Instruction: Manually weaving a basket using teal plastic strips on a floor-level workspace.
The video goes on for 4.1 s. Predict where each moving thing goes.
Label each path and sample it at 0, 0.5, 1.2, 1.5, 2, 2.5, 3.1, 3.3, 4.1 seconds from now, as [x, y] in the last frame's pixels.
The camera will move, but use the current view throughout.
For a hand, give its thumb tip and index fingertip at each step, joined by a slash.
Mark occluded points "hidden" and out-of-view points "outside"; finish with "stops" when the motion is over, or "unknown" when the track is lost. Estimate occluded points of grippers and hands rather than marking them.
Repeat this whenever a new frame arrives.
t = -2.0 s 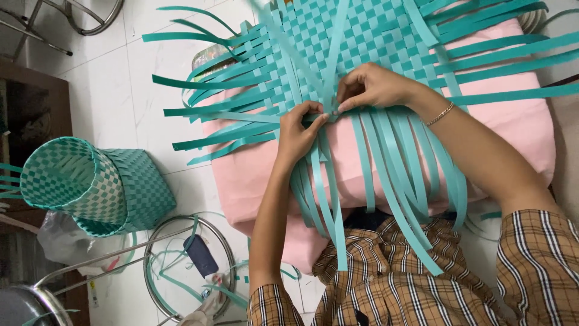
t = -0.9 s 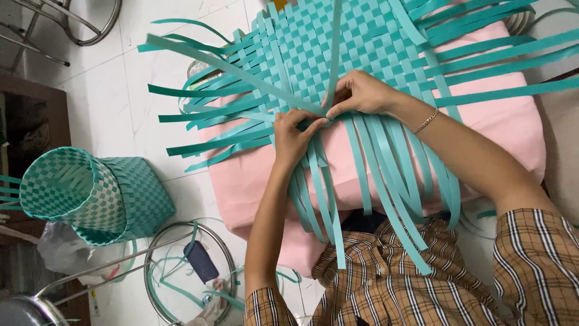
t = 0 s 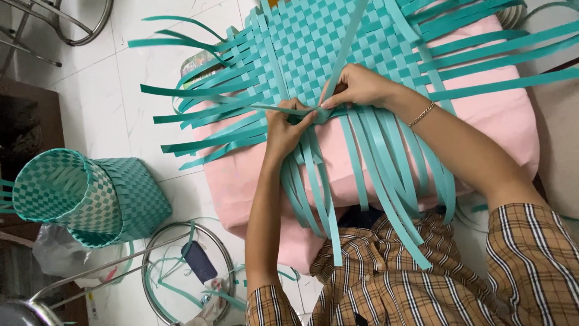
light teal plastic strip: [258, 107] [242, 104] [378, 181] [381, 182] [262, 163] [278, 107] [254, 105] [254, 116] [243, 141]
light teal plastic strip: [346, 45] [361, 44] [418, 42] [426, 40] [431, 48] [394, 57] [406, 62] [388, 67] [357, 110]
light teal plastic strip: [356, 163] [356, 163] [356, 163] [356, 163] [356, 163] [356, 163] [371, 170] [376, 171] [393, 178]
left hand: [315, 110]/[309, 116] [316, 117]/[300, 120] [332, 127]/[339, 100] [333, 119]/[334, 108] [326, 112]/[324, 110] [325, 112]/[330, 106] [326, 115]/[329, 111] [328, 116]/[331, 113] [334, 116]/[329, 116]
right hand: [325, 108]/[320, 100] [338, 91]/[333, 86] [353, 94]/[350, 89] [354, 92]/[352, 86] [353, 93]/[353, 88] [364, 102]/[359, 92] [356, 132]/[345, 134] [359, 106]/[353, 101] [348, 105]/[349, 102]

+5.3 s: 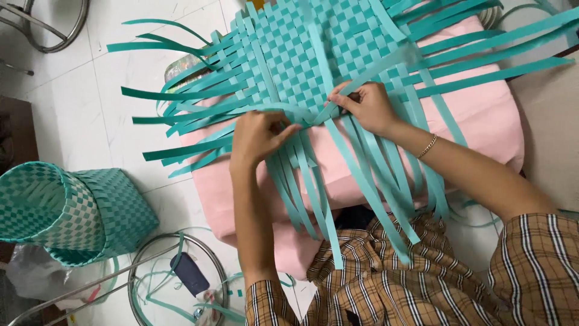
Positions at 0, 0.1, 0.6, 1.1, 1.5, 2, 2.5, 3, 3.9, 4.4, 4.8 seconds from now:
light teal plastic strip: [267, 108] [271, 103] [305, 61] [286, 151] [305, 49] [269, 99] [230, 109] [283, 145] hidden hidden hidden
light teal plastic strip: [362, 181] [362, 181] [362, 181] [357, 178] [312, 54] [298, 72] [283, 88] [306, 140] [347, 153] [316, 135] [320, 130]
light teal plastic strip: [385, 63] [387, 70] [397, 49] [384, 92] [402, 66] [410, 86] [407, 92] [379, 98] [413, 96] hidden hidden
left hand: [299, 125]/[286, 128] [306, 123]/[289, 124] [326, 141]/[326, 111] [326, 117]/[320, 92] [327, 110]/[326, 105] [332, 104]/[318, 95] [325, 114]/[322, 102] [325, 100]/[310, 90] [329, 113]/[325, 102] [328, 103]/[321, 111] [327, 100]/[316, 114]
right hand: [331, 98]/[329, 96] [331, 98]/[329, 96] [332, 99]/[331, 73] [336, 99]/[337, 97] [337, 102]/[344, 94] [336, 111]/[341, 108] [339, 106]/[343, 104] [336, 109]/[335, 99] [335, 107]/[339, 106] [339, 114]/[341, 102] [361, 128]/[365, 117]

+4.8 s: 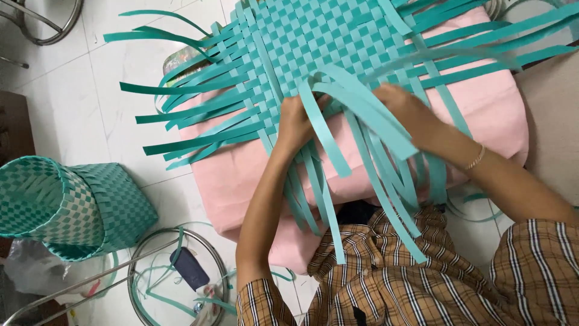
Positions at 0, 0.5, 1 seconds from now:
light teal plastic strip: [321, 127] [315, 109] [270, 43]
light teal plastic strip: [377, 188] [408, 31] [418, 34]
left hand: [328, 96]/[317, 111] [332, 98]/[331, 99] [335, 98]/[318, 110]
right hand: [363, 125]/[367, 113] [358, 108]/[347, 102] [338, 98]/[340, 96]

